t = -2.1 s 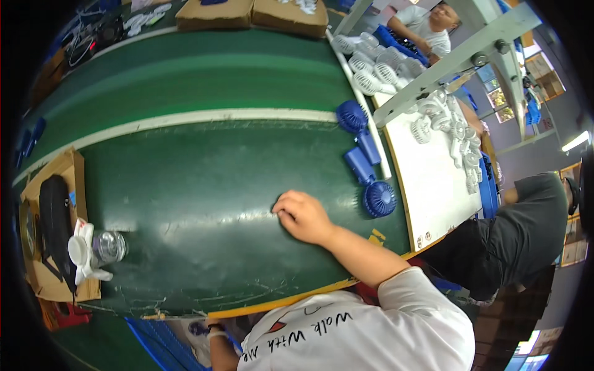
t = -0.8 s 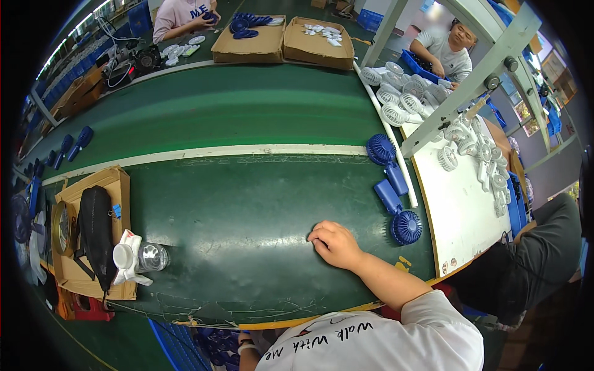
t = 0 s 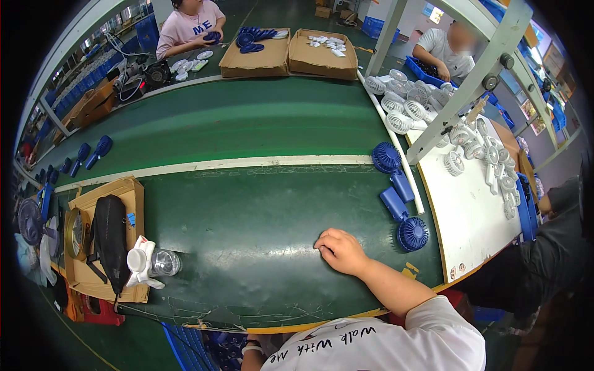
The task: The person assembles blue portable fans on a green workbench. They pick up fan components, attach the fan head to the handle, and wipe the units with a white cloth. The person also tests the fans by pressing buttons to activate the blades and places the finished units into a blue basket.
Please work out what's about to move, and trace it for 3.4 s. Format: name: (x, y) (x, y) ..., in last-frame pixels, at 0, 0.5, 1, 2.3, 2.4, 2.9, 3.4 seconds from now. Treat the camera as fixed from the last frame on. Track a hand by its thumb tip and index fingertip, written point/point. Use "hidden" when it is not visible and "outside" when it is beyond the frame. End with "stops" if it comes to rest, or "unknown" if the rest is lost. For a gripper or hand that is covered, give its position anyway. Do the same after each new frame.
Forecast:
left hand: (261, 328)/(260, 326) (247, 325)/(246, 323) (245, 319)/(245, 318) (265, 345)/(264, 345) (280, 358)/(280, 358) unknown

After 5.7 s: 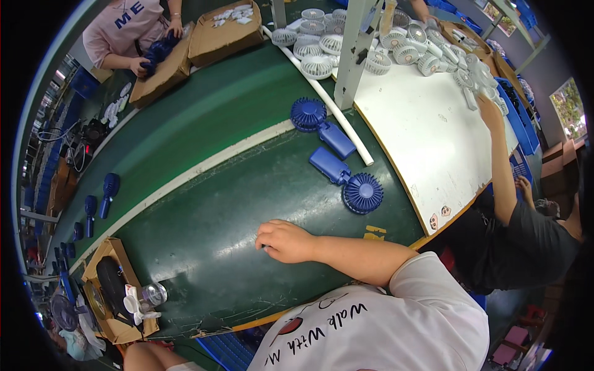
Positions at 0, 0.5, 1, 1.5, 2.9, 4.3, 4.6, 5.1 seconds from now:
blue portable fan: (349, 183) (330, 165) (298, 235) (185, 233) (170, 243) stops
blue portable fan: (320, 125) (320, 125) (320, 125) (314, 120) (248, 202) (240, 205) (241, 199) (240, 197)
left hand: outside (203, 306)/(187, 325) (280, 258)/(265, 228) (204, 252)/(178, 240) (242, 233)/(270, 222) (273, 241)/(260, 222) (269, 237)/(247, 213) (247, 234)/(250, 213)
right hand: (270, 248)/(262, 248) (333, 195)/(331, 177) (325, 243)/(301, 222) (327, 146)/(332, 120) (259, 198)/(237, 212) (256, 207)/(247, 212) (252, 213)/(243, 207) (253, 210)/(242, 204)

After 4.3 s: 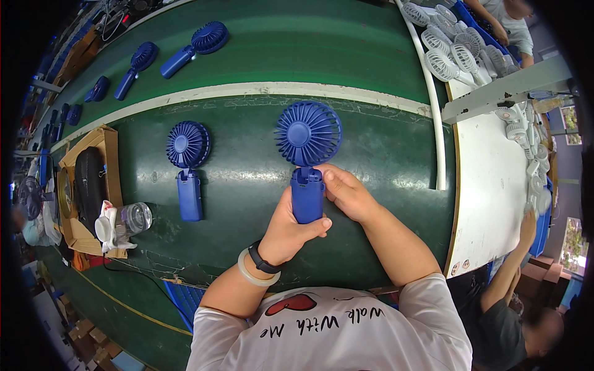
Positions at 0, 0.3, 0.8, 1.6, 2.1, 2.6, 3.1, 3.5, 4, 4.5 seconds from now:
blue portable fan: (307, 160) (313, 154) (318, 152) (299, 149) (95, 274) (104, 200) (131, 183) (117, 214) (128, 199) (104, 211)
clear bottle with white cloth: (122, 224) (122, 224) (122, 224) (122, 224) (122, 224) (163, 202) (254, 212) (197, 226) (196, 217) (185, 234)
left hand: (326, 220)/(317, 188) (324, 213)/(305, 169) (305, 200)/(311, 173) (307, 225)/(289, 181) (120, 255)/(110, 251) (127, 202)/(122, 196) (136, 207)/(132, 202) (120, 243)/(141, 204) (148, 237)/(136, 197) (109, 242)/(119, 194)
right hand: (326, 172)/(304, 168) (322, 178)/(304, 162) (328, 176)/(308, 158) (316, 175)/(305, 167) (160, 230)/(133, 185) (185, 224)/(173, 179) (269, 238)/(257, 185) (226, 250)/(207, 198) (202, 217)/(185, 202) (220, 229)/(189, 213)

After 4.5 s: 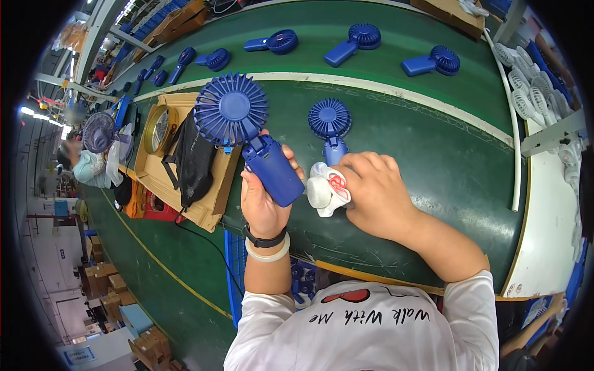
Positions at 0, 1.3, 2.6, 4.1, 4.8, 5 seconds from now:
blue portable fan: (331, 132) (331, 132) hidden (454, 137) (445, 139) (447, 138)
blue portable fan: (251, 139) (325, 134) (364, 141) (404, 148) (402, 138) (403, 138)
clear bottle with white cloth: (336, 185) (264, 150) stops
left hand: (240, 172)/(263, 134) (308, 164)/(336, 133) (381, 164)/(375, 142) (412, 170)/(406, 151) (426, 190)/(418, 152) (434, 199)/(422, 153)
right hand: (355, 195)/(335, 172) (373, 226)/(380, 176) (365, 164)/(362, 139) (473, 151)/(442, 135) (444, 166)/(435, 142) (433, 176)/(435, 143)

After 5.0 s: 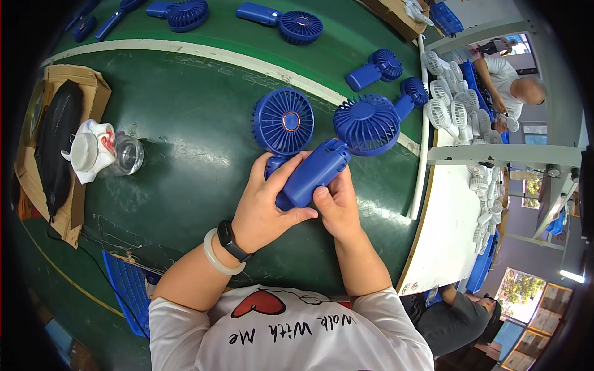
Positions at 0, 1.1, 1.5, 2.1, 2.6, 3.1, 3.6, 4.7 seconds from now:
blue portable fan: (342, 147) (338, 159) (350, 162) (345, 168) (336, 171) (340, 171) (337, 171) (327, 154)
blue portable fan: (281, 135) (287, 146) (288, 149) (291, 150) (290, 149) (292, 149) (293, 148) (280, 146)
left hand: (313, 213)/(303, 157) (290, 199)/(290, 175) (289, 204)/(291, 182) (290, 201)/(291, 181) (290, 200)/(291, 180) (291, 202)/(292, 181) (289, 204)/(291, 183) (288, 200)/(284, 179)
right hand: (314, 190)/(322, 145) (306, 187)/(308, 178) (312, 193)/(308, 177) (314, 192)/(309, 177) (335, 186)/(322, 181) (310, 192)/(308, 177) (316, 197)/(310, 180) (305, 209)/(309, 204)

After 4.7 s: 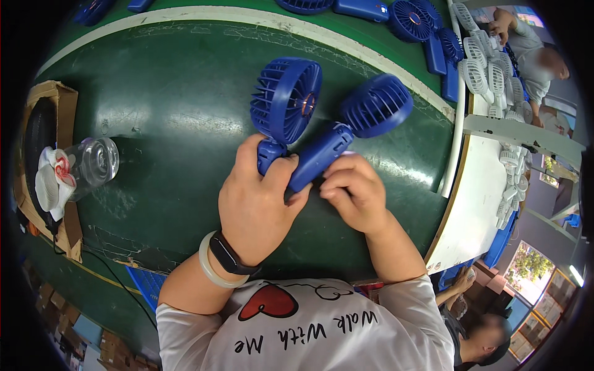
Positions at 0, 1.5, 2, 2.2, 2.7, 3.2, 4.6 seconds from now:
blue portable fan: (347, 130) (339, 122) (338, 121) (311, 100) (324, 109) (345, 156) (316, 202)
blue portable fan: (282, 115) (272, 112) (267, 109) (237, 95) (244, 98) (268, 101) (298, 145)
blue portable fan: (450, 61) (450, 61) (464, 54) (480, 95) (415, 208) (409, 213) hidden
blue portable fan: (431, 39) (431, 39) (454, 27) (472, 75) (359, 246) stops
blue portable fan: (394, 16) (394, 16) (394, 16) (394, 16) (394, 16) (412, 45) (397, 154)
left hand: (298, 184)/(290, 160) (297, 183)/(287, 161) (295, 176)/(283, 156) (277, 161)/(260, 143) (278, 169)/(264, 145) (280, 179)/(279, 152) (277, 211)/(271, 203)
right hand: (320, 194)/(325, 189) (421, 68)/(444, 64) (438, 51)/(442, 59) (446, 121)/(452, 111) (416, 250)/(418, 216) (417, 66)/(418, 38) (319, 215)/(316, 190)

